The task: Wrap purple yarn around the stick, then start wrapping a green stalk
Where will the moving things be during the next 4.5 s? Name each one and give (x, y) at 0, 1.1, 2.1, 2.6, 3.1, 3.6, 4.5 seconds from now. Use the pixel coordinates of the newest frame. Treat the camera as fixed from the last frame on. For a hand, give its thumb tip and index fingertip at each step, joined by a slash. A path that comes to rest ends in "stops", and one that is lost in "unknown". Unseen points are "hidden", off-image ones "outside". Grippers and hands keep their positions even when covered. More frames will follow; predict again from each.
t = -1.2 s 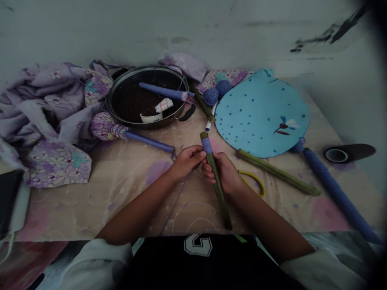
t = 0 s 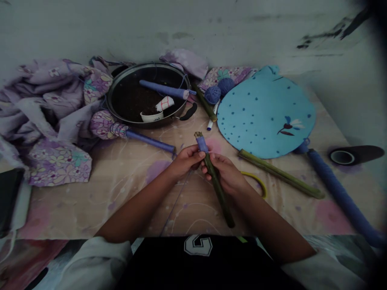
green stalk with purple yarn band: (215, 179) (218, 185) (220, 186) (220, 187) (221, 190) (216, 193) (212, 195)
purple yarn strand: (183, 185) (180, 190) (179, 191) (178, 191) (179, 190) (178, 190) (180, 193)
left hand: (206, 154)/(209, 152) (207, 159)/(211, 157) (213, 160)/(211, 162) (212, 159)/(208, 161) stops
right hand: (208, 154)/(205, 161) (209, 156)/(205, 166) (213, 160)/(208, 166) (211, 161)/(208, 164) (210, 162)/(207, 163) (212, 161)/(207, 162) (208, 159)/(206, 165)

